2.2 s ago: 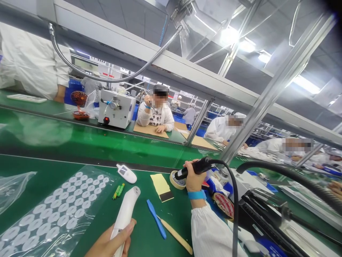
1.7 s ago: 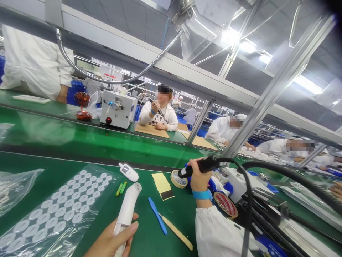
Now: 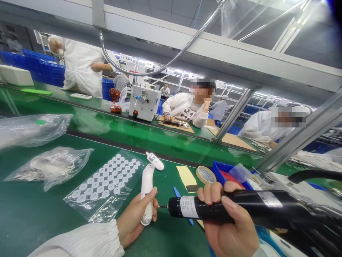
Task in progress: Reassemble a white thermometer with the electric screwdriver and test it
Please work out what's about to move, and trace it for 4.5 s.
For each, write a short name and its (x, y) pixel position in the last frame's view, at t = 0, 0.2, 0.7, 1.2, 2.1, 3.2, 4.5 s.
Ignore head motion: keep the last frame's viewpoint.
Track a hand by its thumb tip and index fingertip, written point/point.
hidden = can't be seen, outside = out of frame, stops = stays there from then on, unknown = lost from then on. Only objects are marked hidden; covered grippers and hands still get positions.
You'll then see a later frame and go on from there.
white thermometer: (147, 193) (146, 192) (146, 193) (147, 192) (131, 187) (123, 184) (128, 182)
black electric screwdriver: (238, 208) (226, 214) (221, 220) (222, 223) hidden (230, 228) (230, 228)
pair of green batteries: (149, 173) (149, 173) (149, 173) (149, 173) (149, 173) (145, 178) (132, 200)
left hand: (157, 187)/(157, 194) (156, 187)/(153, 200) (158, 188)/(151, 201) (157, 188)/(152, 202) (142, 181)/(141, 188) (122, 172)/(133, 179) (129, 174)/(138, 180)
right hand: (225, 197)/(227, 194) (214, 206)/(216, 201) (197, 217)/(203, 210) (189, 220)/(196, 206) unknown

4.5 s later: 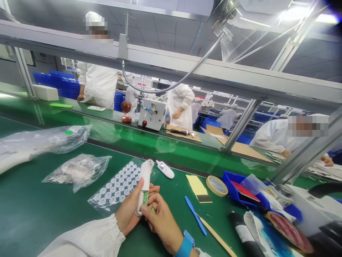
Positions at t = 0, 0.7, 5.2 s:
left hand: (146, 179)/(153, 185) (156, 191)/(148, 187) outside
right hand: (142, 203)/(148, 204) (152, 199)/(153, 194) unknown

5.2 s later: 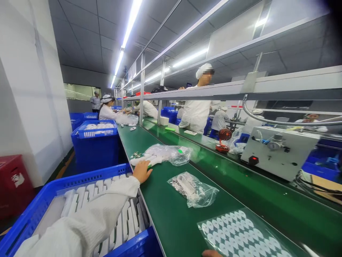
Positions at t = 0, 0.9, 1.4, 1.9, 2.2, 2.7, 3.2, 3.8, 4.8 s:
white thermometer: hidden (164, 164) outside outside outside outside outside outside outside
left hand: (152, 169)/(150, 163) (161, 171)/(163, 164) outside unknown

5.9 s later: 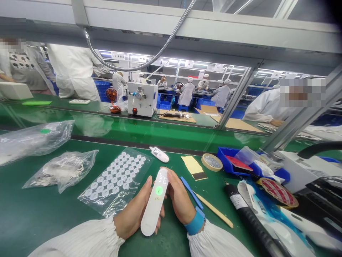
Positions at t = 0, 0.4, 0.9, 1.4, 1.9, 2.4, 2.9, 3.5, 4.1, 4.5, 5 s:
left hand: (151, 176)/(168, 195) (150, 174)/(167, 193) (149, 175)/(167, 191) (150, 177)/(166, 195) (151, 176)/(167, 193) (152, 177)/(164, 197) (160, 185)/(163, 196) (152, 178)/(160, 214) (153, 179)/(163, 212) (153, 177)/(163, 209) (147, 173)/(166, 197)

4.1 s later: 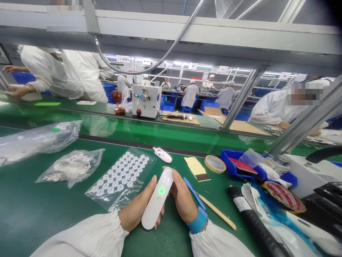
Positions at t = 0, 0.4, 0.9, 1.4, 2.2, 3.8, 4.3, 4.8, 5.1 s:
black electric screwdriver: (250, 220) (250, 220) (250, 220) (250, 220) (250, 220) hidden hidden outside (258, 253)
white thermometer: (158, 198) (158, 198) (154, 200) (166, 174) (179, 165) hidden hidden (158, 240) (160, 236)
pair of green batteries: hidden hidden hidden hidden (162, 174) hidden hidden (151, 167) (151, 167)
left hand: (157, 177)/(166, 210) (157, 176)/(166, 207) (151, 172)/(169, 195) (134, 157)/(138, 161) (165, 175)/(162, 174) unknown
right hand: (174, 170)/(163, 168) (174, 170)/(164, 168) (169, 172)/(164, 166) (172, 174)/(176, 171) (188, 161)/(185, 167) unknown

